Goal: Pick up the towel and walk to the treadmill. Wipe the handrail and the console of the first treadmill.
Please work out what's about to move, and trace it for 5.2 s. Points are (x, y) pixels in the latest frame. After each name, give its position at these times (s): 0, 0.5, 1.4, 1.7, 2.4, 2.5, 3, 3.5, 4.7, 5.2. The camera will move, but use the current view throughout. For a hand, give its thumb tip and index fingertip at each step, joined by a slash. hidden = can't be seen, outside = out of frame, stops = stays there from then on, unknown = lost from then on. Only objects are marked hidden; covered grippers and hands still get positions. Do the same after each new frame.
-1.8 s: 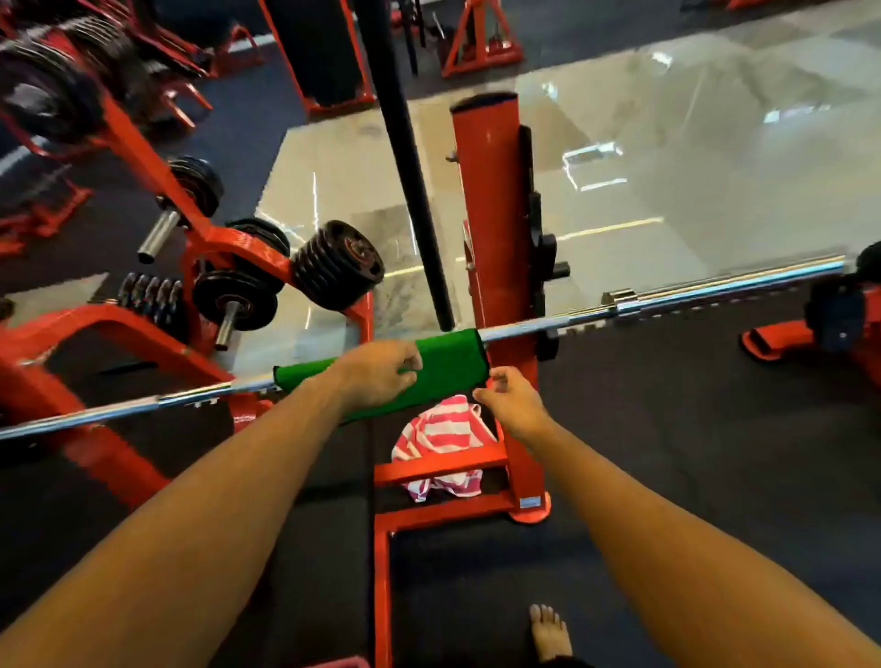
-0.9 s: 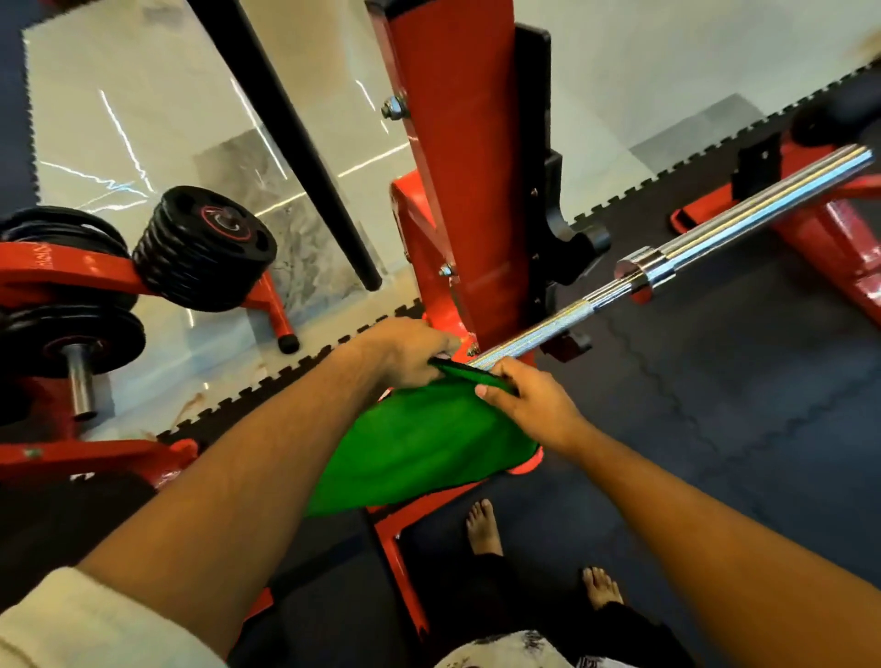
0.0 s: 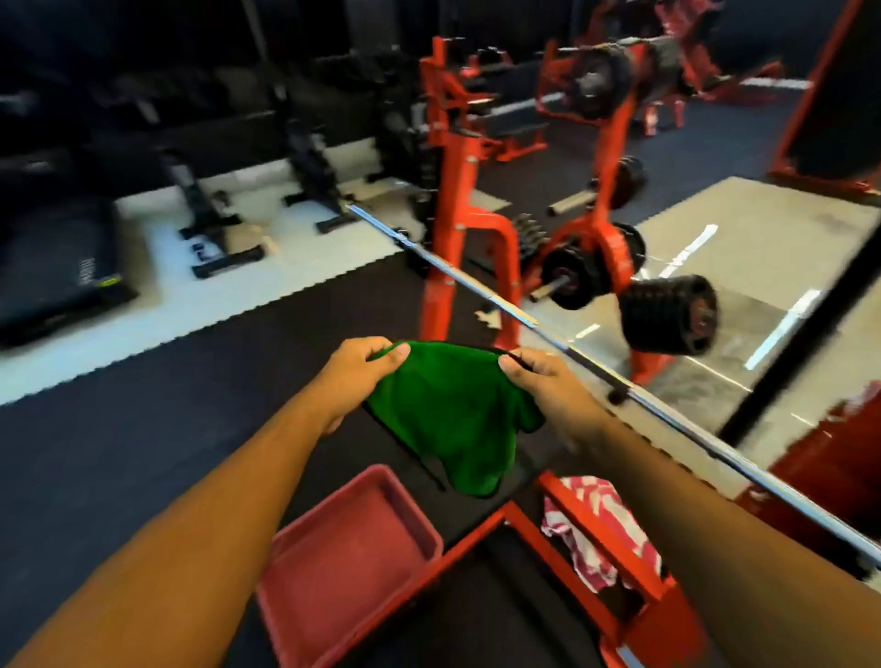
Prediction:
green and dark gray towel: (454, 410) outside outside outside outside outside outside outside outside outside
left hand: (408, 352)/(399, 373) outside outside outside outside outside outside outside outside outside
right hand: (497, 360)/(498, 381) outside outside outside outside outside outside outside outside outside

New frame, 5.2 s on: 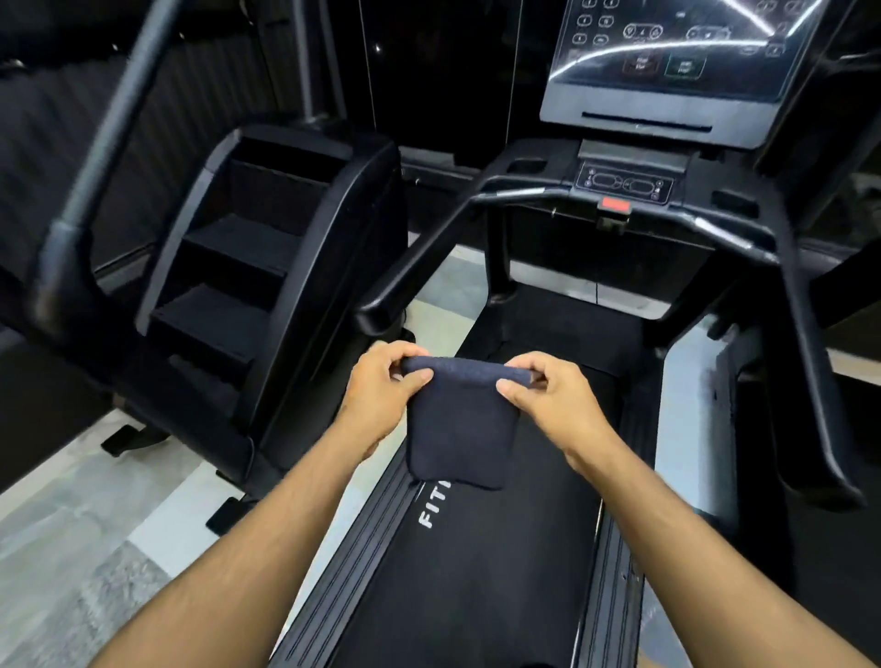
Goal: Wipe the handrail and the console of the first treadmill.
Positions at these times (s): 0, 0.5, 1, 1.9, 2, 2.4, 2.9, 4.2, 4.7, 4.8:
green and dark gray towel: (463, 417) (500, 285) (469, 269) (403, 230) (405, 242) (358, 249) (360, 293) (396, 254) stops
left hand: (425, 374)/(434, 359) (474, 220)/(473, 218) (456, 275)/(435, 255) (389, 253)/(381, 232) (383, 251)/(374, 233) (345, 298)/(340, 284) (359, 299)/(344, 299) (376, 285)/(367, 288) (385, 273)/(370, 276) (386, 273)/(372, 275)
right hand: (501, 386)/(501, 377) (507, 299)/(499, 282) (479, 245)/(478, 220) (421, 236)/(414, 219) (416, 237)/(402, 222) (393, 268)/(369, 252) (364, 291)/(345, 287) (385, 259)/(378, 260) (391, 268)/(379, 271) (392, 258)/(380, 262)

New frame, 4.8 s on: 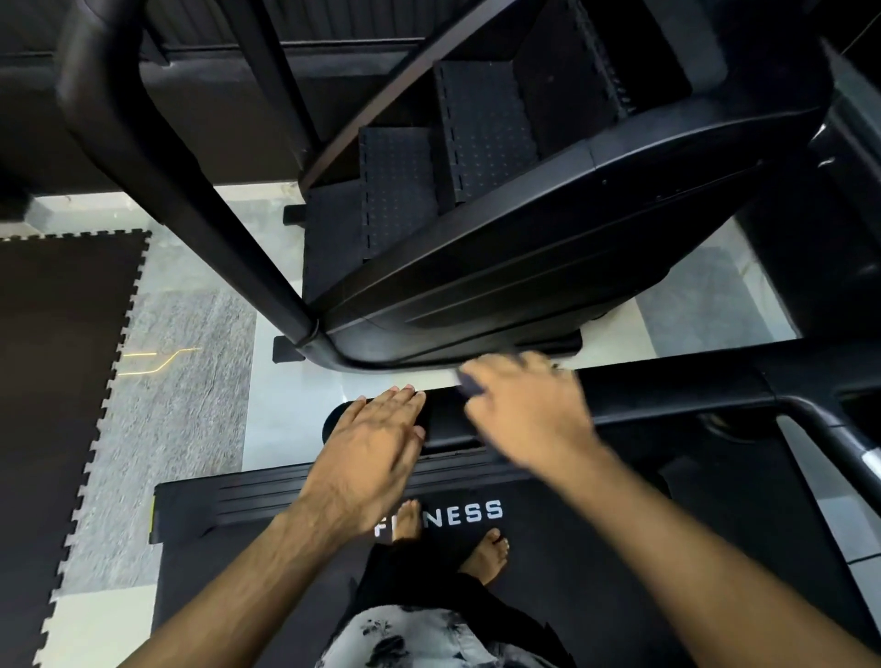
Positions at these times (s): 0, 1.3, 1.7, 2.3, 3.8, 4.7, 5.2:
green and dark gray towel: (496, 386) (626, 357) (641, 348) (659, 347) (724, 355) (755, 341) (840, 340)
left hand: (418, 424)/(422, 384) (515, 409)/(504, 371) (549, 401)/(535, 366) (585, 395)/(570, 358) (695, 387)/(664, 348) (759, 375)/(717, 343) (788, 372)/(743, 337)
right hand: (478, 389)/(473, 363) (598, 360)/(592, 344) (590, 376)/(580, 354) (627, 369)/(611, 347) (735, 388)/(701, 357) (790, 349)/(753, 327) (825, 361)/(810, 334)

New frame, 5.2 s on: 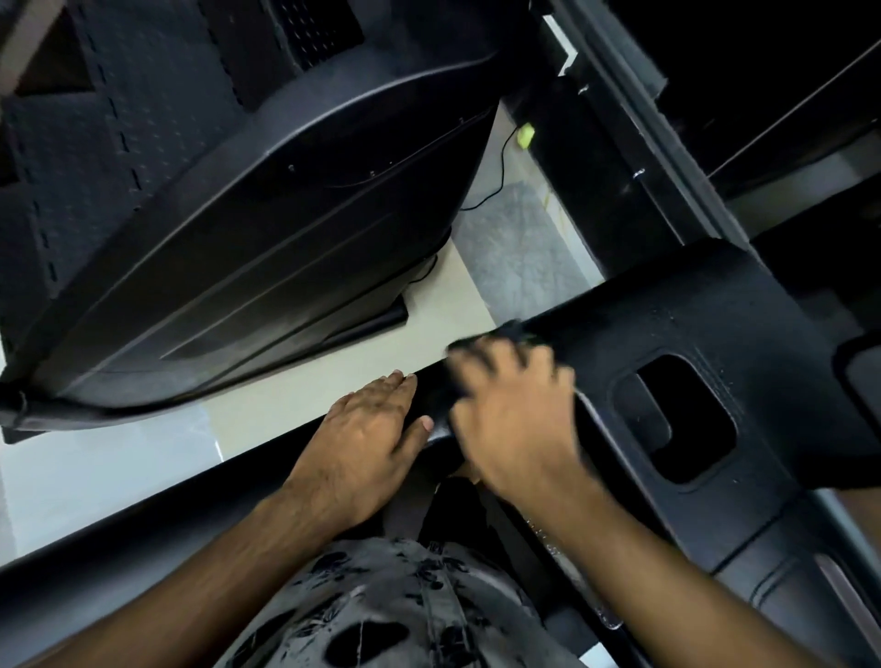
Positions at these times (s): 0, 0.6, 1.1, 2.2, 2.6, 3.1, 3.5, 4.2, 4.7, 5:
green and dark gray towel: (496, 354) (502, 333) (604, 285) (667, 285) (719, 270) (735, 262) (741, 252) (822, 309) (736, 363) (736, 353)
left hand: (433, 419)/(413, 368) (474, 397)/(456, 348) (498, 382)/(480, 334) (566, 352)/(548, 310) (588, 341)/(569, 302) (623, 328)/(613, 287) (647, 319)/(635, 280) (671, 328)/(663, 291) (662, 342)/(657, 302) (655, 344)/(652, 305)
right hand: (478, 387)/(476, 348) (488, 368)/(482, 339) (557, 310)/(554, 284) (647, 308)/(645, 270) (663, 281)/(670, 248) (705, 273)/(718, 247) (702, 261)/(712, 234) (780, 312)/(814, 295) (734, 394)/(739, 367) (709, 375)/(731, 325)

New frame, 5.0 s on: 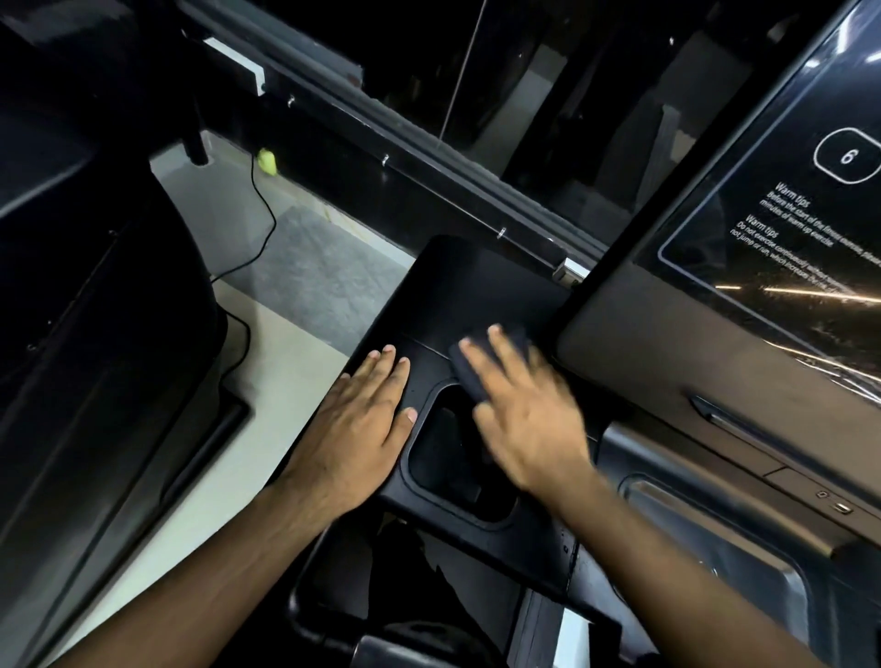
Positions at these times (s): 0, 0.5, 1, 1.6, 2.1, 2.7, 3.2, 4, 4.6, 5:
green and dark gray towel: (489, 361) (521, 346) (555, 440) (555, 477) (418, 490) (467, 518) (454, 523) (485, 545) (353, 531) (415, 505)
left hand: (413, 408)/(403, 352) (413, 419)/(405, 361) (404, 461)/(389, 393) (382, 479)/(369, 415) (332, 515)/(330, 446) (314, 528)/(321, 460) (298, 562)/(304, 488) (312, 594)/(308, 516) (257, 611)/(265, 538) (273, 608)/(275, 531)
right hand: (479, 395)/(474, 335) (485, 373)/(501, 326) (506, 461)/(543, 404) (504, 502)/(551, 434) (393, 567)/(374, 466) (461, 582)/(389, 560) (449, 579)/(405, 552) (507, 601)/(472, 594) (391, 580)/(376, 559) (434, 577)/(388, 543)

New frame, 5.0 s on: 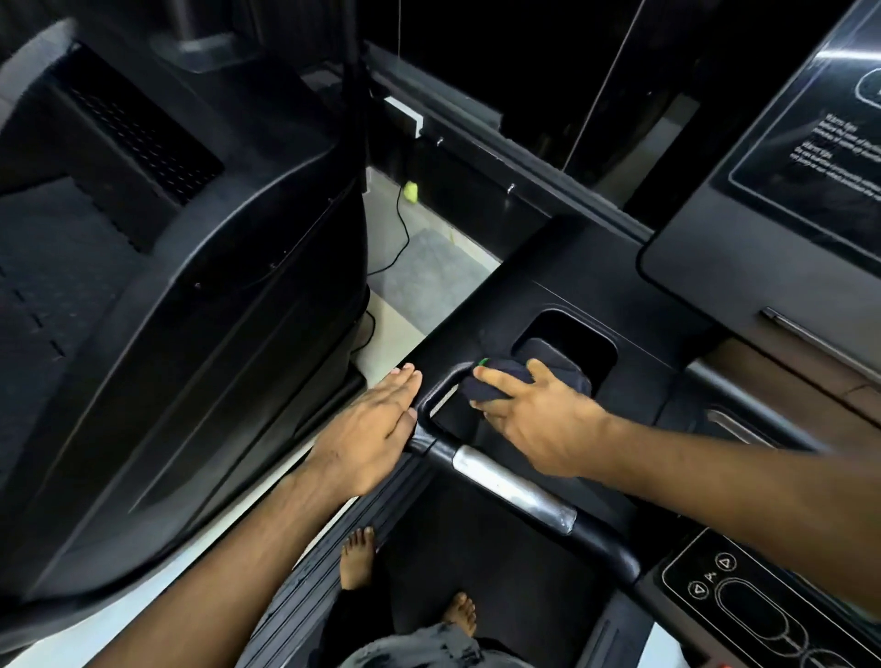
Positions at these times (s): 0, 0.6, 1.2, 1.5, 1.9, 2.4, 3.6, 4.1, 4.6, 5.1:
green and dark gray towel: (512, 381) (544, 355) (521, 362) (534, 378) (584, 337) (577, 333) (558, 344) (551, 358) (573, 329) (609, 371)
left hand: (412, 402)/(418, 362) (451, 370)/(461, 335) (460, 336)/(478, 302) (474, 346)/(489, 312) (476, 360)/(496, 316) (468, 364)/(495, 318) (459, 363)/(491, 325) (459, 364)/(493, 325) (474, 362)/(495, 323) (466, 363)/(491, 324)
right hand: (520, 434)/(487, 410) (497, 360)/(538, 348) (511, 328)/(517, 334) (521, 369)/(519, 364) (586, 375)/(554, 381) (584, 380)/(524, 355) (537, 312)/(555, 351) (564, 382)/(551, 386) (598, 372)/(532, 366) (568, 392)/(568, 390)

